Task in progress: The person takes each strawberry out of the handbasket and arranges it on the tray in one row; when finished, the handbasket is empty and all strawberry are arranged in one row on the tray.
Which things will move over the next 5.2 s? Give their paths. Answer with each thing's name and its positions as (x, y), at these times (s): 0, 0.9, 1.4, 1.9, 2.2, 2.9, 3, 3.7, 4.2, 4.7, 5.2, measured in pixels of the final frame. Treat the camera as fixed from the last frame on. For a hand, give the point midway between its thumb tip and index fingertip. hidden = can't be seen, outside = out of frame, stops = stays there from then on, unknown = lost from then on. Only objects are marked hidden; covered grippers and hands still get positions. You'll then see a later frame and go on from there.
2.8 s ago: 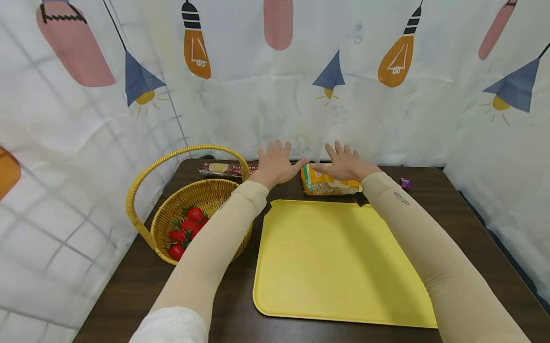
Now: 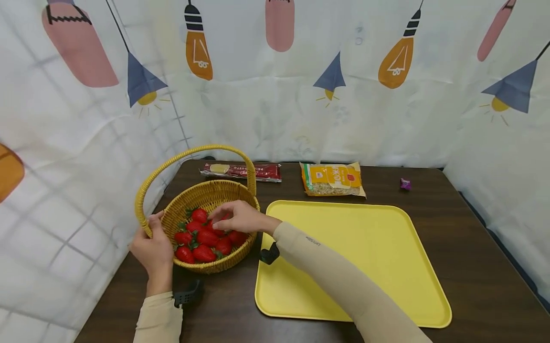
red strawberry: (223, 247) (223, 247) (221, 252) (219, 256) (217, 256) (211, 234) (216, 231) (261, 222) (274, 220) (278, 222) (274, 227)
right hand: (202, 226) (194, 253) (203, 259) (209, 259) (208, 259) (196, 241) (199, 237) (248, 221) (262, 220) (268, 221) (265, 225)

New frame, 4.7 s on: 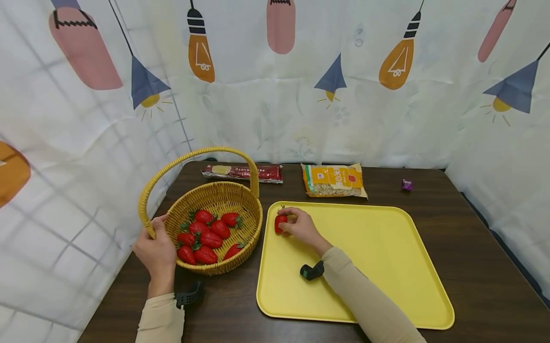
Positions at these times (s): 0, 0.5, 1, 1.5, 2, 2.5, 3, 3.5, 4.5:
red strawberry: (233, 252) (233, 252) (233, 252) (233, 252) (233, 252) (233, 252) (233, 252) (231, 254) (217, 235)
right hand: (270, 221) (267, 226) (265, 225) (273, 212) (245, 212) (206, 229) (205, 243) (212, 259) (205, 241)

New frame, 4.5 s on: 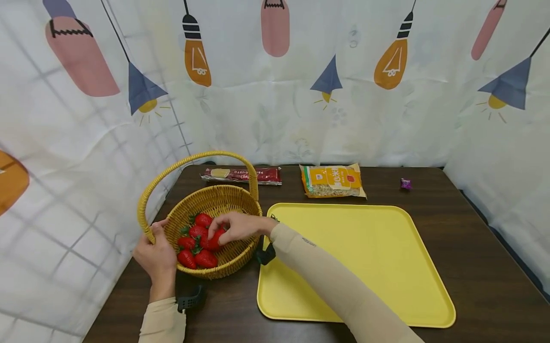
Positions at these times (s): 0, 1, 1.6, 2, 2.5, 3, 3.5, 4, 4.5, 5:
red strawberry: (216, 237) (252, 223) (283, 225) (293, 221) (295, 225) (293, 230) (289, 230) stops
right hand: (204, 244) (244, 223) (275, 225) (285, 220) (289, 220) (285, 226) (282, 225) (279, 226) (288, 215) (255, 210)

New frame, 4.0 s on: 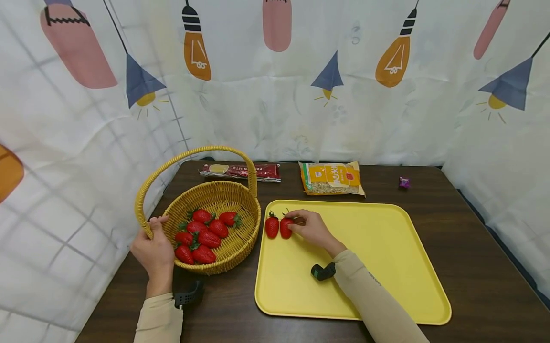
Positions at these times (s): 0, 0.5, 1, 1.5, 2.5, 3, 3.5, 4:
red strawberry: (204, 254) (204, 254) (204, 254) (204, 254) (204, 254) (205, 259) (206, 257) (206, 241)
right hand: (278, 224) (287, 213) (254, 207) (203, 227) (191, 256) (193, 264) (194, 264) (190, 248)

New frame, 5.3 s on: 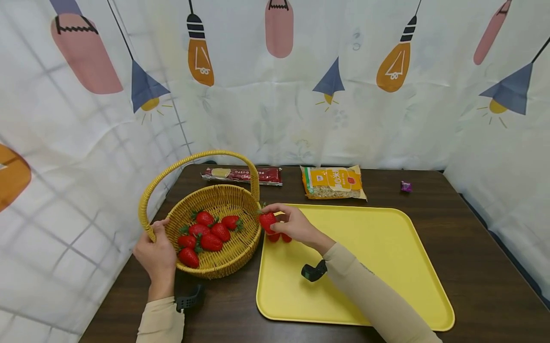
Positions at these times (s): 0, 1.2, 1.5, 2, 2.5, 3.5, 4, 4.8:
red strawberry: (268, 223) (307, 226) (308, 228) (306, 231) stops
right hand: (256, 220) (298, 222) (300, 224) (297, 228) (296, 228) (291, 215) (224, 222) (197, 230)

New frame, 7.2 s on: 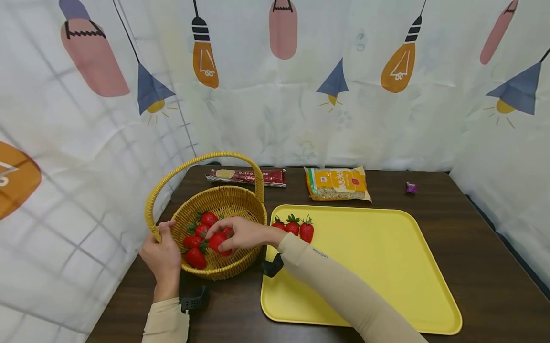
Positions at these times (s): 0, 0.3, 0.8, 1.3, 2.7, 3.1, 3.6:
red strawberry: (220, 243) (230, 234) (251, 228) (280, 228) (325, 228) (323, 232) (322, 232)
right hand: (203, 247) (214, 235) (237, 226) (268, 226) (315, 225) (313, 229) (313, 229)

